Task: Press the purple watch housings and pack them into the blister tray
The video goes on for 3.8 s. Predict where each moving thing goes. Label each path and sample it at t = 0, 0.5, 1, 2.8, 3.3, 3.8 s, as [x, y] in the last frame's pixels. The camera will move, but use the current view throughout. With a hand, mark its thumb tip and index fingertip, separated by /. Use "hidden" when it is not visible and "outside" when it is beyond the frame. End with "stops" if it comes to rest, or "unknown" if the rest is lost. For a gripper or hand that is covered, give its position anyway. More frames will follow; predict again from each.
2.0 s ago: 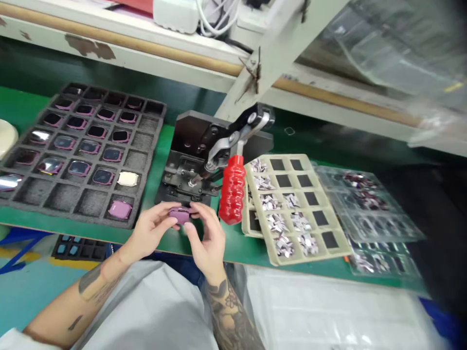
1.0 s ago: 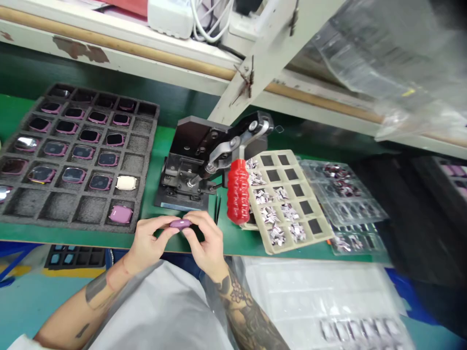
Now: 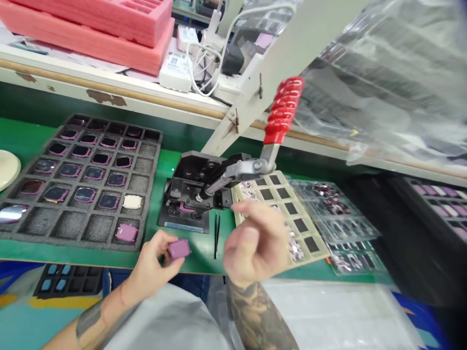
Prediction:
black tweezers: [217, 236] [217, 236] [217, 236] [222, 245] [219, 248] [212, 251]
purple watch housing: [179, 249] [172, 237] hidden hidden hidden hidden
purple watch housing: [188, 209] [184, 211] [206, 238] [91, 232] stops
purple watch housing: [12, 213] [12, 213] [12, 213] hidden [183, 237] [182, 236]
left hand: [180, 258]/[176, 247] [171, 244]/[172, 228] [178, 219]/[187, 212] unknown
right hand: [249, 228]/[247, 208] [188, 213]/[180, 207] [209, 247]/[209, 228] [224, 242]/[216, 232] [208, 245]/[208, 240] [201, 243]/[200, 240]

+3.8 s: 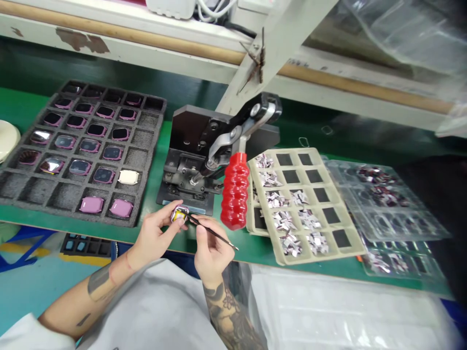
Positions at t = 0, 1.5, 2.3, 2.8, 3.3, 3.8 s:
purple watch housing: [180, 215] [187, 221] [187, 223] [186, 225] [191, 228] [183, 221]
left hand: [183, 219]/[185, 205] [183, 221]/[179, 206] [182, 223]/[180, 213] [181, 227]/[183, 217] [189, 230]/[194, 228] [186, 224]/[190, 215]
right hand: [201, 225]/[200, 221] [296, 204]/[285, 202] [300, 198]/[294, 195] [304, 201]/[289, 186] [265, 221]/[257, 202] [203, 224]/[203, 219]

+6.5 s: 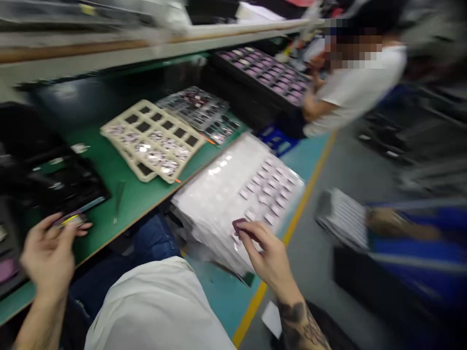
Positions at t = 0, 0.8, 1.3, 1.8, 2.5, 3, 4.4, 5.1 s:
red-handled press lever: outside outside outside outside outside outside outside [15, 165]
purple watch housing: hidden hidden hidden hidden [90, 188] [101, 197] hidden outside
purple watch housing: [72, 221] [65, 215] [68, 216] [75, 214] [43, 232] [57, 213] hidden hidden
purple watch back cover: [239, 227] [66, 214] [68, 215] [75, 214] [43, 232] [57, 213] hidden hidden
left hand: [81, 219]/[66, 212] [55, 221]/[61, 207] [63, 220]/[73, 214] [72, 219]/[75, 205] [52, 239]/[38, 221] [61, 218]/[56, 203] outside outside
right hand: [239, 233]/[234, 223] [68, 218]/[58, 209] [71, 211]/[70, 212] unknown

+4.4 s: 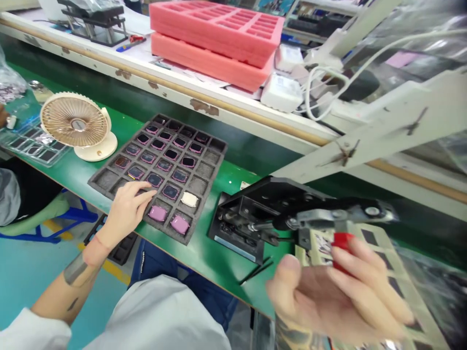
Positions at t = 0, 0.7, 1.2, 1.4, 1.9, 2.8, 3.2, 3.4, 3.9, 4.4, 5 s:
red-handled press lever: [344, 261] [344, 274] stops
black tweezers: [255, 271] [258, 294] [265, 297] [261, 292] [249, 282] [261, 275] [267, 269] stops
purple watch housing: [171, 192] [199, 222] [239, 262] [237, 261] [234, 258] [230, 253] [227, 256] [229, 256] [238, 267] [242, 281] [260, 312]
left hand: [150, 197]/[157, 193] [198, 228]/[199, 211] [240, 267]/[241, 256] [239, 266]/[239, 249] [237, 261]/[235, 243] [231, 258]/[227, 241] [230, 259]/[222, 244] [229, 260]/[225, 249] [242, 267]/[240, 271] [241, 279]/[239, 276] [264, 318]/[257, 305]
right hand: [281, 249]/[341, 257] [280, 288]/[268, 274] [263, 284]/[268, 279] [257, 279]/[256, 272] [262, 281]/[257, 276] [280, 280]/[271, 266] [358, 286]/[338, 271] [372, 290]/[351, 271] [260, 279]/[261, 275] [254, 293]/[252, 281] outside

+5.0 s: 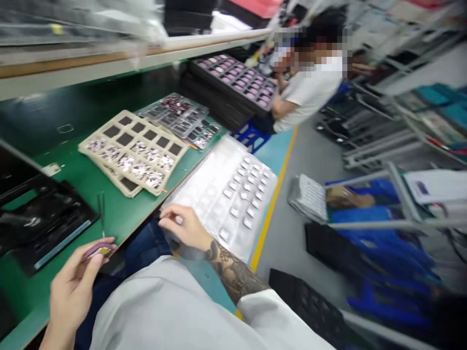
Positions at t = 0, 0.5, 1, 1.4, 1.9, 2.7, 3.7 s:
purple watch housing: [100, 251] [86, 248] [60, 256] [54, 254] [16, 274] [74, 258] [37, 255]
purple watch back cover: hidden [238, 211] [239, 207] [108, 223] [16, 273] [73, 258] [37, 255]
left hand: [101, 252]/[105, 245] [96, 247]/[86, 233] [67, 251]/[51, 242] [53, 252]/[52, 241] [6, 277]/[21, 258] [71, 266]/[76, 242] [41, 262]/[32, 244]
right hand: [156, 221]/[160, 220] [241, 217]/[236, 212] [238, 212]/[233, 201] [116, 222]/[105, 220] [40, 268]/[6, 269] unknown

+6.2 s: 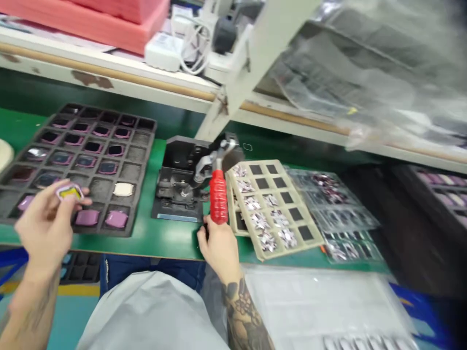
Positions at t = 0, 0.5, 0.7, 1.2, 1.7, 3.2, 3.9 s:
black tweezers: [206, 231] [214, 247] [214, 235] [207, 235] [213, 232] [208, 224] hidden
purple watch housing: [70, 193] [180, 225] [178, 225] [176, 223] [172, 219] [176, 224] [180, 227]
left hand: [80, 193]/[72, 180] [181, 229]/[184, 217] [180, 229]/[182, 216] [178, 226]/[180, 214] [174, 221]/[175, 209] [176, 225]/[174, 210] [183, 230]/[187, 229]
right hand: [206, 225]/[202, 224] [217, 236]/[216, 228] [208, 234]/[205, 228] [193, 229]/[193, 225] [203, 228]/[204, 224] [263, 205]/[259, 208] [191, 225]/[188, 222]

